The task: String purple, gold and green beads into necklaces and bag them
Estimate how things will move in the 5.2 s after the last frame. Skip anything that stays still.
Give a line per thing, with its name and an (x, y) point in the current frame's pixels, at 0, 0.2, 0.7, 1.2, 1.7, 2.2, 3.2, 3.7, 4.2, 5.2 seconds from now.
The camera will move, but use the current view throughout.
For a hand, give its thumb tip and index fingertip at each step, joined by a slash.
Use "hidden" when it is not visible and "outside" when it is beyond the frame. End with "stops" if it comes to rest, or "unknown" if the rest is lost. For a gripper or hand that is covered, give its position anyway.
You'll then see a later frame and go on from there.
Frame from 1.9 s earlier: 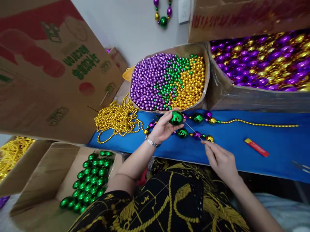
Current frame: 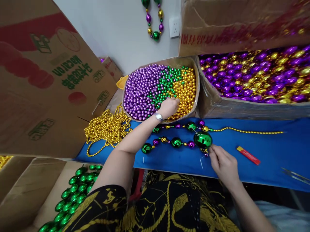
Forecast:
long beading needle: (197, 132) (198, 133) (199, 131) (214, 137) (223, 136) (239, 130) (230, 128) (212, 128) (208, 130) (206, 127)
large green bead: (203, 139) (203, 139) (205, 138) (214, 139) (214, 150) stops
small gold bead: hidden hidden (192, 119) (210, 129) hidden hidden hidden hidden hidden hidden
purple oval bead: hidden hidden hidden hidden hidden hidden hidden (203, 114) (198, 117) (213, 134)
left hand: (177, 106)/(178, 105) (179, 105)/(181, 106) (193, 117)/(195, 116) (211, 133)/(209, 127) (223, 136)/(222, 136) (279, 80)/(272, 86) (203, 125)/(205, 121) (203, 112)/(203, 108) (199, 116)/(201, 111) (168, 98)/(169, 97)
right hand: (210, 151)/(205, 148) (212, 150)/(208, 147) (215, 150)/(210, 146) (222, 149)/(219, 144) (227, 146)/(225, 137) (236, 143)/(229, 138) (234, 143)/(227, 138) (224, 147)/(219, 140) (223, 146)/(217, 140) (218, 143)/(216, 140)

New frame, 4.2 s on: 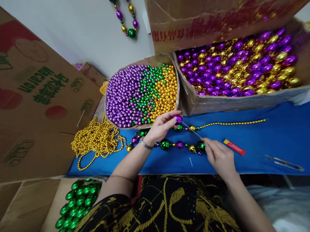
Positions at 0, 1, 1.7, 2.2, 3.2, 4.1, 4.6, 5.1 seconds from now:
long beading needle: (192, 130) (189, 126) (189, 127) (185, 126) (195, 129) hidden hidden (275, 142)
purple oval bead: (178, 119) (197, 133) (196, 134) (194, 134) (203, 137) hidden hidden (203, 139)
small green bead: hidden hidden hidden (171, 116) (182, 120) hidden hidden hidden
left hand: (177, 119)/(181, 112) (150, 101)/(151, 99) (153, 104)/(155, 104) (169, 115)/(174, 113) (183, 122)/(185, 115) (217, 135)/(220, 134) (220, 137)/(215, 140) (211, 133)/(212, 136)
right hand: (206, 145)/(201, 139) (202, 142)/(200, 139) (201, 142)/(199, 140) (200, 143)/(196, 140) (210, 145)/(205, 141) (209, 144)/(210, 142) unknown

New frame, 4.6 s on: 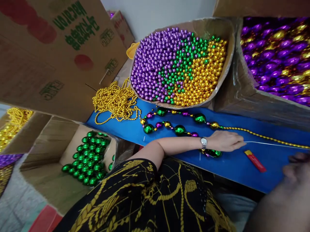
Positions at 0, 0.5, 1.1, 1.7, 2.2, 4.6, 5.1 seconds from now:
multicolored bead necklace: (180, 130) (178, 129) (194, 142) (189, 139) (190, 139) (199, 151) (212, 146)
large green bead: (216, 153) (217, 150) (231, 154) (243, 153) (248, 157) (222, 166) (222, 176)
purple oval bead: hidden (228, 141) (237, 141) (240, 138) (243, 140) hidden (218, 153)
left hand: (248, 146)/(238, 147) (244, 138)/(240, 142) (265, 137)/(256, 139) (280, 126)/(267, 132) (284, 138)/(267, 139) (273, 165)/(249, 161) (266, 157)/(258, 155)

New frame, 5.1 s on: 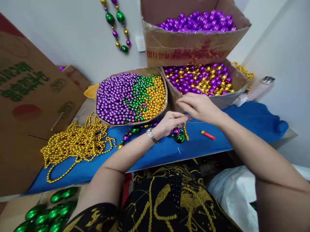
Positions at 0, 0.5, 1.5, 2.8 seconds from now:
multicolored bead necklace: (176, 133) (173, 133) (176, 130) (166, 133)
left hand: (191, 119)/(191, 121) (185, 119)/(189, 116) (178, 120)/(184, 105) (168, 119)/(168, 120)
right hand: (176, 107)/(174, 107) (188, 132)/(189, 135) (183, 123)/(178, 127) (184, 122)/(183, 127)

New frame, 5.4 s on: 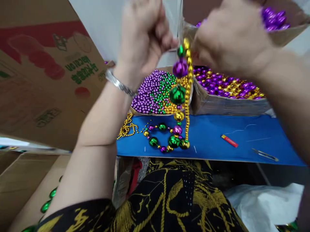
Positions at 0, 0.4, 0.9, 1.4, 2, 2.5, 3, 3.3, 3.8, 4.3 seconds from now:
multicolored bead necklace: (178, 122) (184, 134) (185, 134) (183, 137) (180, 135) (176, 140) (180, 134) stops
large green bead: (178, 95) (193, 110) hidden hidden hidden (196, 118) (195, 117) (194, 116) (193, 114) (188, 114)
purple oval bead: (180, 68) hidden hidden hidden (197, 117) (195, 119) (194, 120) (193, 120) (190, 118) (187, 116)
left hand: outside/(173, 14) (202, 91)/(196, 100) (201, 92)/(199, 100) (205, 115)/(201, 119) (198, 111)/(195, 117) (195, 125)/(193, 129) (190, 119)/(191, 118) (188, 119)/(191, 123) (193, 121)/(194, 123) (175, 111)/(175, 119)
right hand: (218, 17)/(200, 47) (200, 110)/(205, 106) (207, 119)/(207, 110) (204, 121)/(201, 119) (193, 138)/(192, 133) (195, 121)/(195, 124) (195, 117)/(195, 121) (195, 116)/(195, 119) (195, 121)/(195, 127) (212, 117)/(210, 124)

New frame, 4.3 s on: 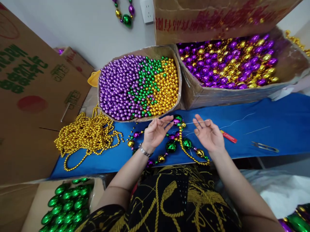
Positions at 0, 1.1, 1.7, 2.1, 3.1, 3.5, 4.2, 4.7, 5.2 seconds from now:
multicolored bead necklace: (171, 146) (173, 147) (172, 147) (172, 148) (172, 147) (172, 148) (180, 145) (181, 143) (178, 144)
purple oval bead: (176, 122) hidden hidden hidden (180, 122) hidden hidden (195, 123) (195, 123)
small green bead: hidden hidden hidden hidden (183, 126) hidden hidden (200, 125) (202, 126)
metal thread snips: (265, 147) (265, 147) (265, 147) (265, 147) (265, 147) (265, 147) (265, 147) (261, 146) (216, 132)
left hand: (159, 118)/(161, 127) (182, 118)/(182, 122) (180, 119)/(180, 123) (179, 118)/(180, 120) (167, 120)/(164, 125) (188, 121)/(188, 123) (205, 134)/(211, 134) (203, 130)/(210, 122) (204, 132)/(213, 120)
right hand: (208, 120)/(206, 127) (184, 127)/(181, 121) (177, 124)/(174, 127) (184, 124)/(185, 124) (206, 117)/(205, 121) (188, 129)/(186, 126) (236, 104)/(228, 107) (259, 148)/(262, 148) (216, 130)/(208, 132)

